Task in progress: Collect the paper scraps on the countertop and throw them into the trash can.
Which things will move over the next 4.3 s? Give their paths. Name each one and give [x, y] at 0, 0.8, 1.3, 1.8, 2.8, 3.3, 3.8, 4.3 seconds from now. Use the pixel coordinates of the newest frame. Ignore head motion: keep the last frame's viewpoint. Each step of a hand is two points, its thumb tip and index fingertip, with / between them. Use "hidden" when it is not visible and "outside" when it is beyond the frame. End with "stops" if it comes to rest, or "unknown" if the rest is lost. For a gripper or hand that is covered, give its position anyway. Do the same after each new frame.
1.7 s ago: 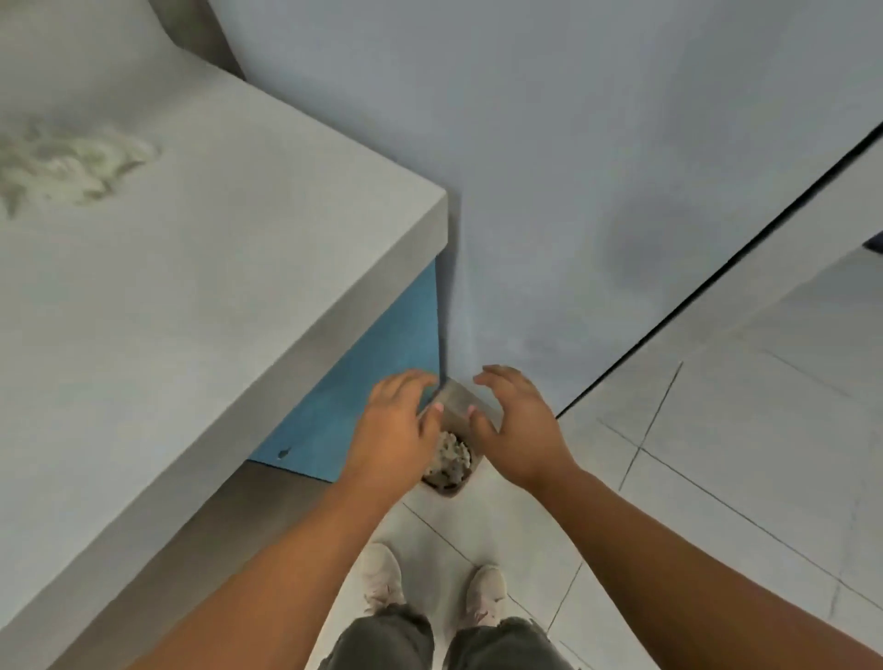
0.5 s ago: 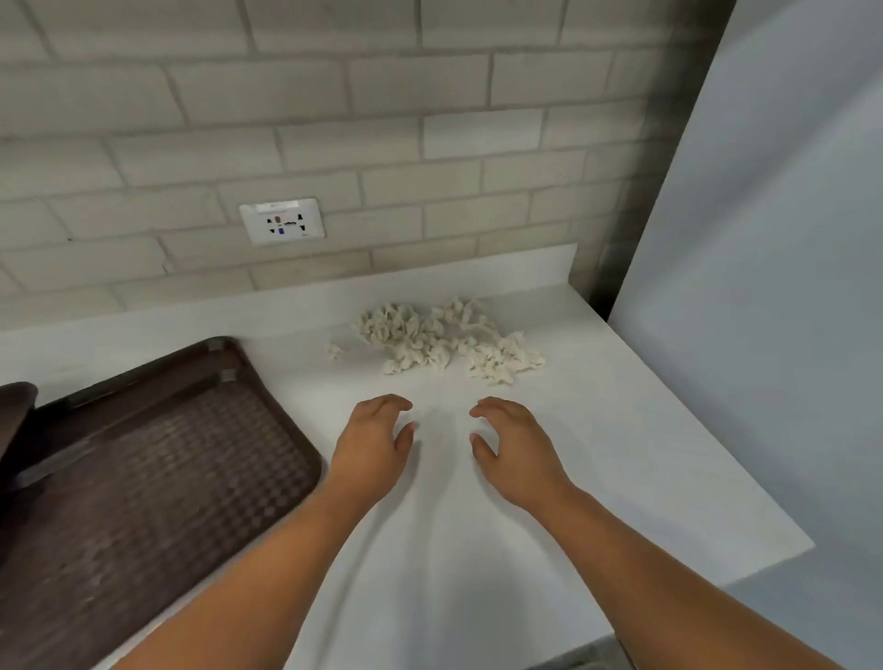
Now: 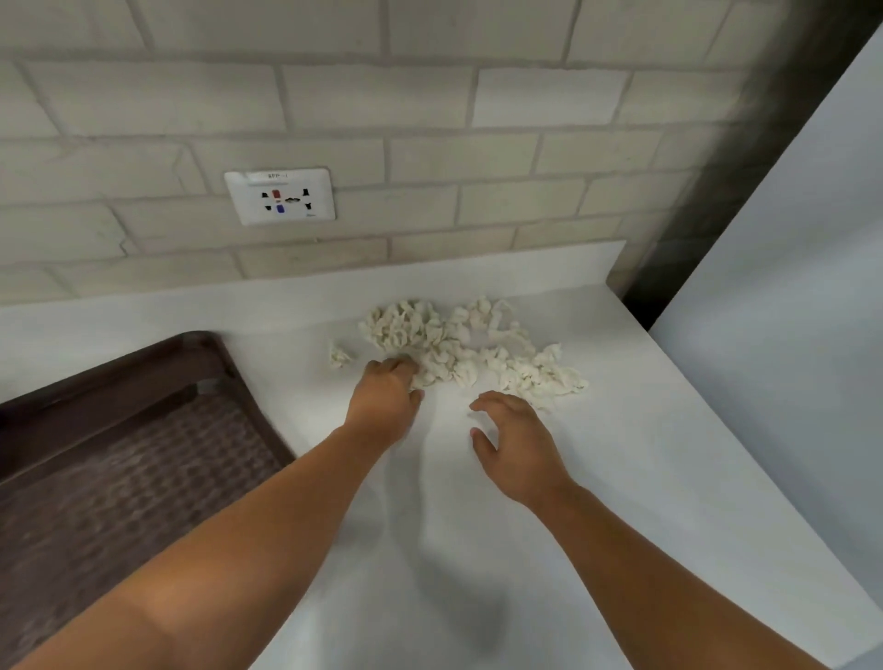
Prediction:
crumpled white paper scrap: [414, 376] hidden hidden hidden outside outside outside hidden
small crumpled white paper scrap: [338, 356] hidden hidden hidden outside outside hidden hidden
left hand: [418, 388]/[413, 366] [267, 371]/[256, 413] [317, 384]/[277, 441] [647, 535]/[580, 599] outside outside outside outside
right hand: [475, 430]/[473, 405] [341, 366]/[324, 337] [382, 408]/[369, 388] [639, 548]/[620, 506] outside outside outside outside

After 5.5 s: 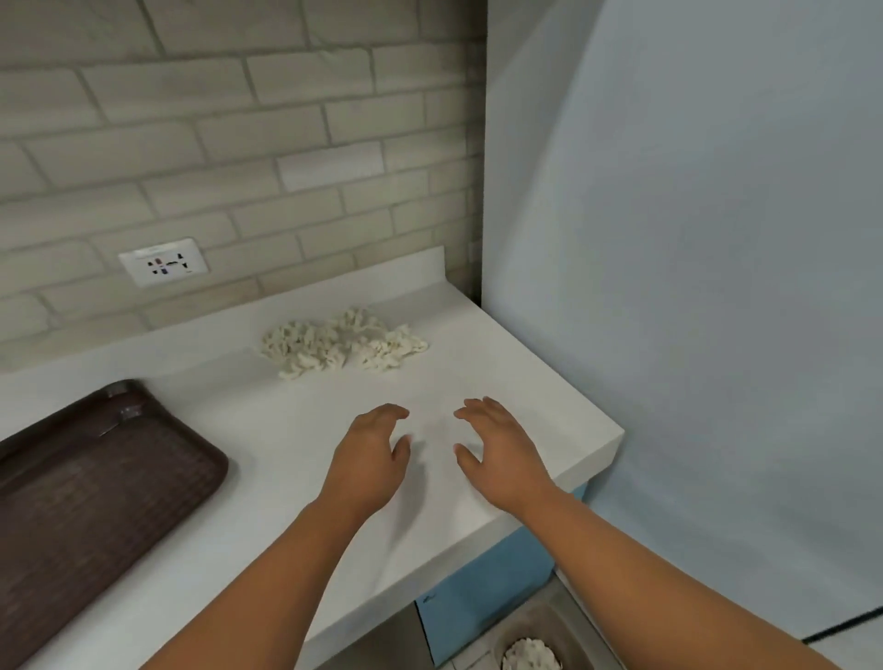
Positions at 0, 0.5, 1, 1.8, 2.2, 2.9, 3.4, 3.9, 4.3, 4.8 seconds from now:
crumpled white paper scrap: hidden [325, 352] [342, 349] [217, 366] hidden hidden hidden hidden hidden [536, 653]
twisted white paper scrap: [292, 370] [292, 370] [288, 367] [283, 363] [291, 360] [349, 335] [525, 419] [647, 599] [610, 656] outside
left hand: [405, 437]/[404, 411] [303, 382]/[302, 369] [337, 364]/[338, 349] [220, 364]/[228, 360] [229, 353]/[214, 386] [308, 353]/[287, 391] [491, 407]/[449, 432] [621, 566]/[582, 604] [571, 612]/[552, 643] [537, 655]/[542, 661]
right hand: [457, 443]/[456, 408] [375, 389]/[375, 365] [351, 379]/[352, 361] [285, 372]/[291, 360] [308, 360]/[300, 362] [353, 365]/[369, 351] [547, 429]/[546, 433] [660, 616]/[659, 625] [619, 663]/[628, 668] outside

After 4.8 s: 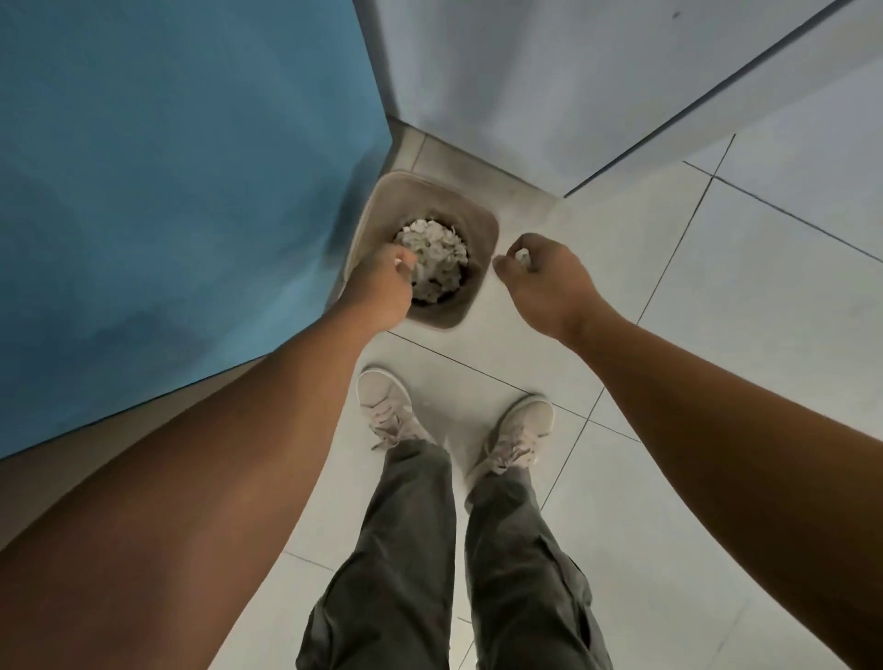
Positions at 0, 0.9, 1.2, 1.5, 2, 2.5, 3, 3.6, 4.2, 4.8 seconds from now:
twisted white paper scrap: [523, 257] [439, 256] hidden hidden hidden hidden hidden hidden hidden hidden
left hand: [402, 260]/[415, 261] [361, 284]/[357, 278] [362, 279]/[354, 265] [312, 266]/[266, 157] unknown
right hand: [500, 257]/[505, 270] [437, 275]/[454, 240] [452, 294]/[461, 244] [496, 303]/[499, 131] unknown

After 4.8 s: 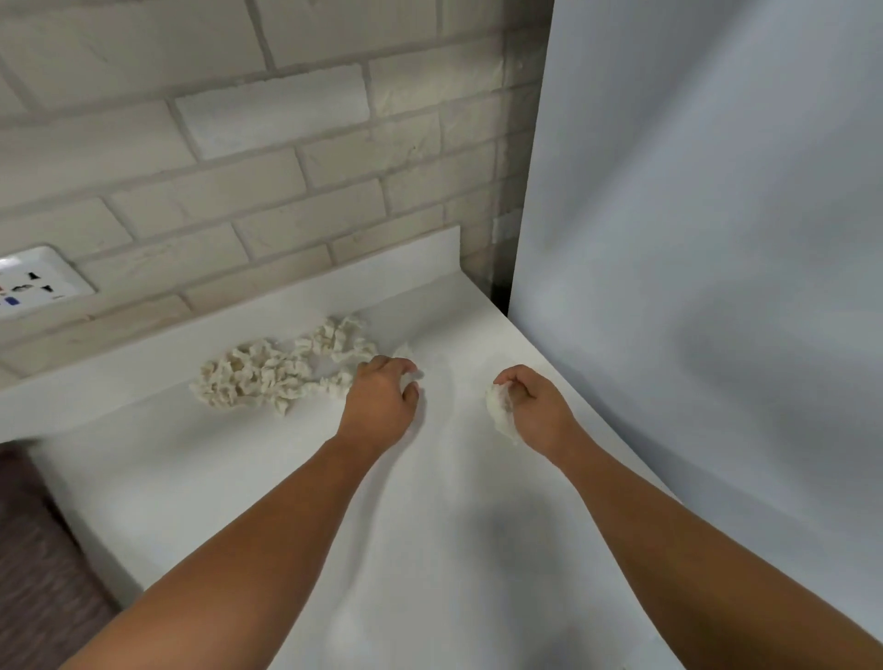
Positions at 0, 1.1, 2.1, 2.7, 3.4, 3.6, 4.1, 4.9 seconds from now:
crumpled white paper scrap: [501, 410] [476, 451] hidden hidden hidden hidden outside hidden
crumpled white paper scrap: hidden [387, 387] hidden hidden outside outside hidden hidden
left hand: [408, 384]/[412, 370] [390, 336]/[393, 358] [531, 639]/outside outside outside outside outside outside
right hand: [514, 384]/[496, 386] [455, 451]/[468, 424] outside outside outside outside outside outside

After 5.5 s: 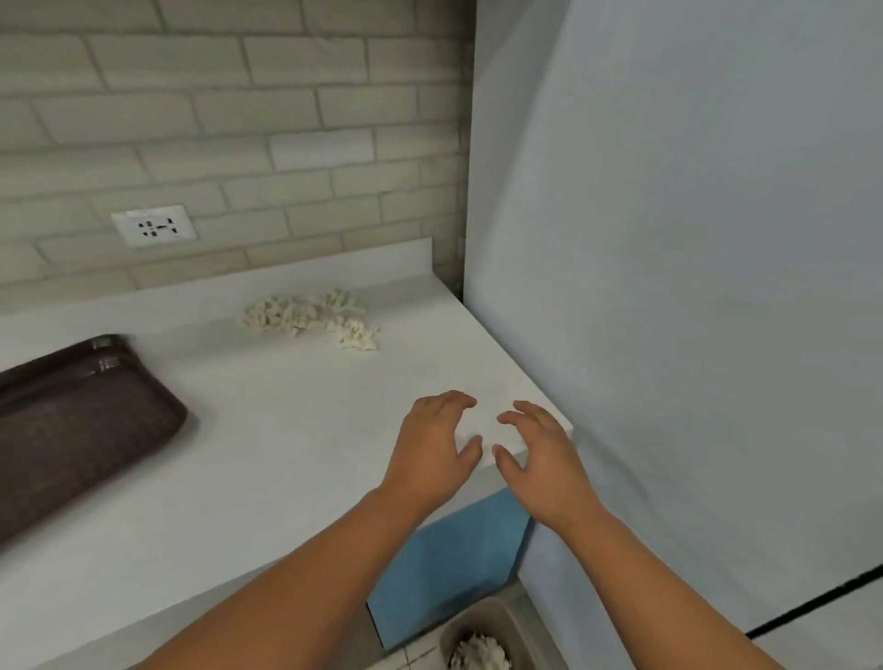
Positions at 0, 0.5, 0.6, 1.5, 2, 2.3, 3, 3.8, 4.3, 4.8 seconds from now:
curled white paper strip: [362, 340] [362, 340] [362, 340] [357, 344] [399, 356] [397, 370] [487, 421] [560, 656] [532, 667] [519, 665]
crumpled white paper scrap: hidden [354, 326] [354, 326] [354, 326] [366, 327] [375, 348] [442, 397] [496, 608] [481, 633] hidden
left hand: [481, 434]/[473, 398] [342, 368]/[337, 345] [319, 365]/[317, 344] [310, 356]/[315, 344] [357, 325]/[363, 312] [365, 337]/[372, 339] [448, 378]/[446, 395] [502, 613]/[511, 610] [490, 637]/[491, 631] [481, 639]/[484, 627]
right hand: [496, 443]/[496, 414] [396, 374]/[401, 357] [375, 367]/[381, 352] [373, 346]/[371, 351] [388, 354]/[393, 354] [395, 370]/[403, 375] [484, 416]/[475, 409] [550, 656]/[549, 642] [526, 658]/[527, 662] [516, 662]/[514, 658]

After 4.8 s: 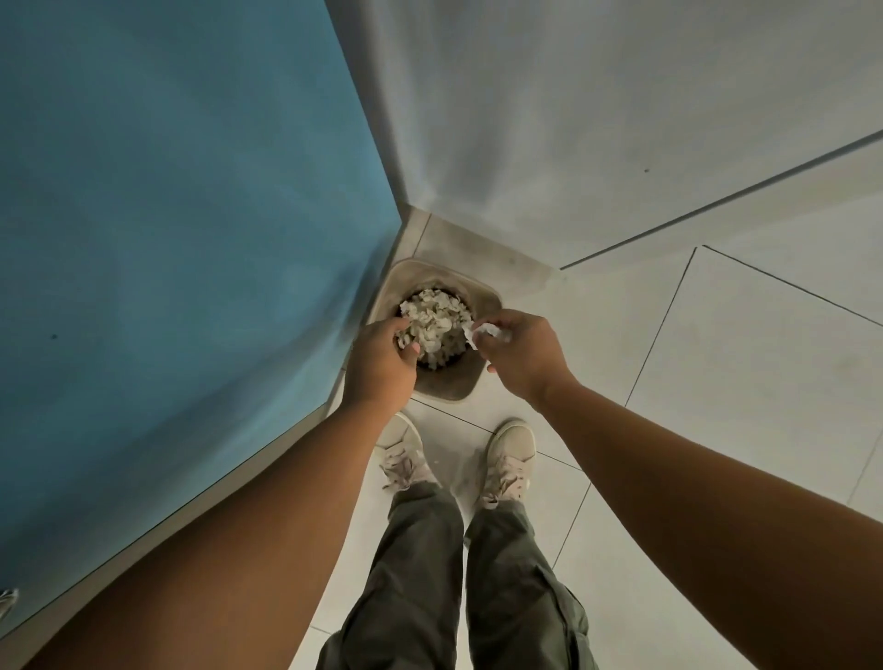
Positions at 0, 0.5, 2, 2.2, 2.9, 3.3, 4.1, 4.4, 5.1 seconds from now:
curled white paper strip: [483, 332] [503, 347] hidden hidden hidden hidden hidden hidden hidden
left hand: [415, 342]/[408, 321] [409, 365]/[396, 339] unknown
right hand: [478, 335]/[471, 328] [476, 355]/[489, 312] unknown

